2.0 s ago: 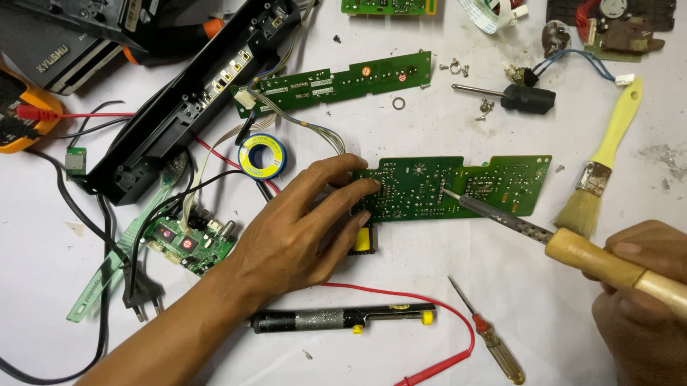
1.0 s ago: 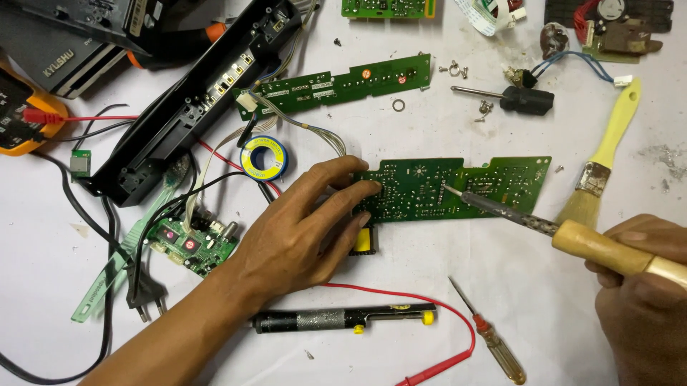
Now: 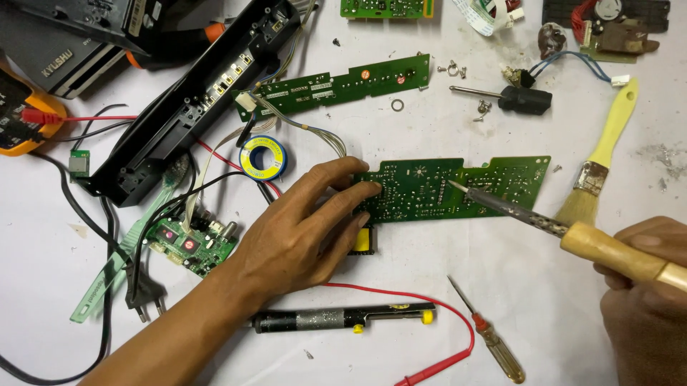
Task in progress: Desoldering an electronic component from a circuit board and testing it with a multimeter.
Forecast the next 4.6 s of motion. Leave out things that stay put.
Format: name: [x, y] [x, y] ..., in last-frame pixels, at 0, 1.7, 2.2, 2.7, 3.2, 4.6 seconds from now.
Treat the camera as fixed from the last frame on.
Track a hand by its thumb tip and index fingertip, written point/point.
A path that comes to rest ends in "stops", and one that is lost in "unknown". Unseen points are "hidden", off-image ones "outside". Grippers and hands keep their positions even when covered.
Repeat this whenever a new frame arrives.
soldering iron with wooden handle: [584, 240] [638, 227] [599, 255] [575, 254] stops
right hand: [638, 287]/[644, 249] [651, 237]/[648, 248] [653, 272]/[664, 254] [622, 272]/[635, 256] [614, 287]/[630, 260] [610, 283]/[617, 253]

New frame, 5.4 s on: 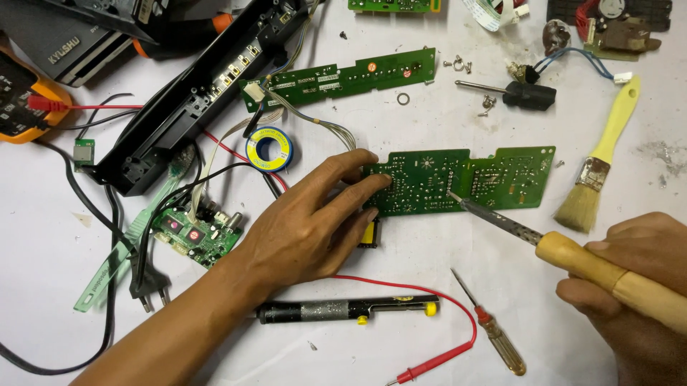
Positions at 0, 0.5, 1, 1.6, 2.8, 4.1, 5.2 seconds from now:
soldering iron with wooden handle: [559, 250] [638, 242] [670, 216] [641, 217] [611, 222] [611, 228] [611, 218]
right hand: [569, 295]/[589, 253] [655, 244]/[656, 251] outside/[678, 211] outside [664, 237]/[667, 229] [662, 230]/[664, 235] [665, 228]/[663, 225]

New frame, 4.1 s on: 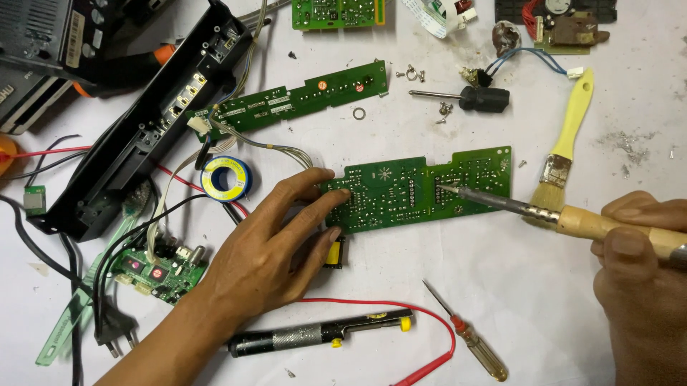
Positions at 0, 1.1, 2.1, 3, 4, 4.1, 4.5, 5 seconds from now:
soldering iron with wooden handle: [579, 222] [578, 212] hidden [580, 228] [591, 235] [582, 233] [579, 236] [575, 238]

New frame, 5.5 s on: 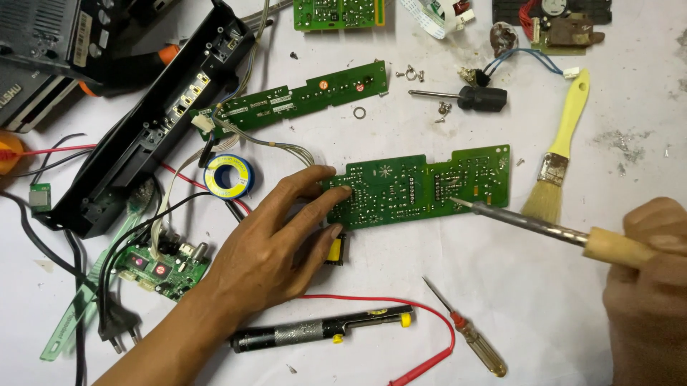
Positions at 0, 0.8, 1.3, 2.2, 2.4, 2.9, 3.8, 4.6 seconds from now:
soldering iron with wooden handle: [606, 246] [574, 228] [577, 220] [556, 259] [544, 263] [533, 261] [535, 259] [539, 258]
right hand: [641, 227]/[639, 264] [624, 225]/[617, 224] [631, 222]/[623, 218] [580, 271]/[597, 270] [555, 287]/[569, 263] [546, 286]/[559, 261] [543, 280]/[555, 253] [548, 285]/[558, 256]

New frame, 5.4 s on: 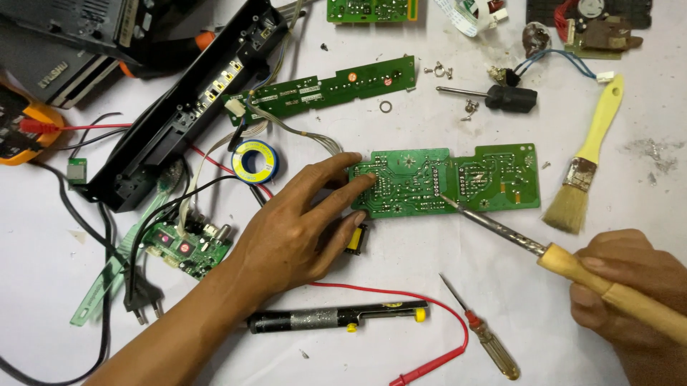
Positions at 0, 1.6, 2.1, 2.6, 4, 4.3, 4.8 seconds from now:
soldering iron with wooden handle: [560, 261] hidden hidden outside outside outside outside
left hand: [360, 214]/[368, 178] [314, 182]/[315, 182] [322, 182]/[304, 213] [330, 189]/[311, 210] [348, 207]/[350, 188] stops

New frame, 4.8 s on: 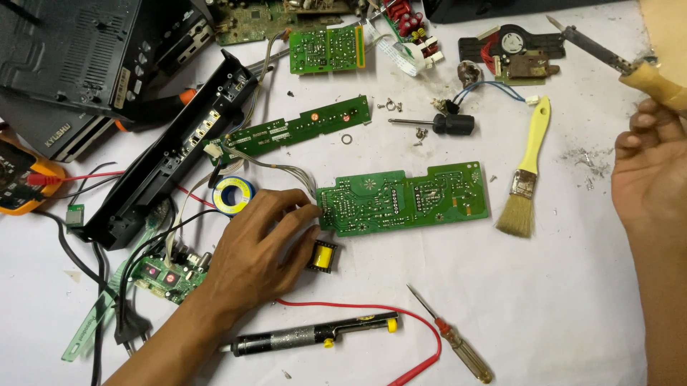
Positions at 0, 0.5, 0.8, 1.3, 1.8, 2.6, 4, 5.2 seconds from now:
soldering iron with wooden handle: [645, 78] [639, 74] [632, 75] [606, 83] [604, 98] [591, 111] [581, 128] [581, 128]
wide notched green and orange circuit board: [403, 198] [403, 199] [403, 199] [404, 200] [403, 201] [402, 200] [404, 199] [438, 143]
left hand: [315, 227]/[315, 210] [315, 225]/[316, 209] [315, 225]/[316, 209] [317, 226]/[317, 209] [315, 224]/[317, 210] [310, 220]/[315, 207] [309, 225]/[312, 193] [272, 221]/[241, 168]
right hand: [686, 110]/[662, 97] outside/[662, 96] outside/[663, 100] [659, 112]/[644, 97] [672, 122]/[636, 118] [665, 172]/[634, 144] [478, 240]/[466, 173] [520, 195]/[440, 190]

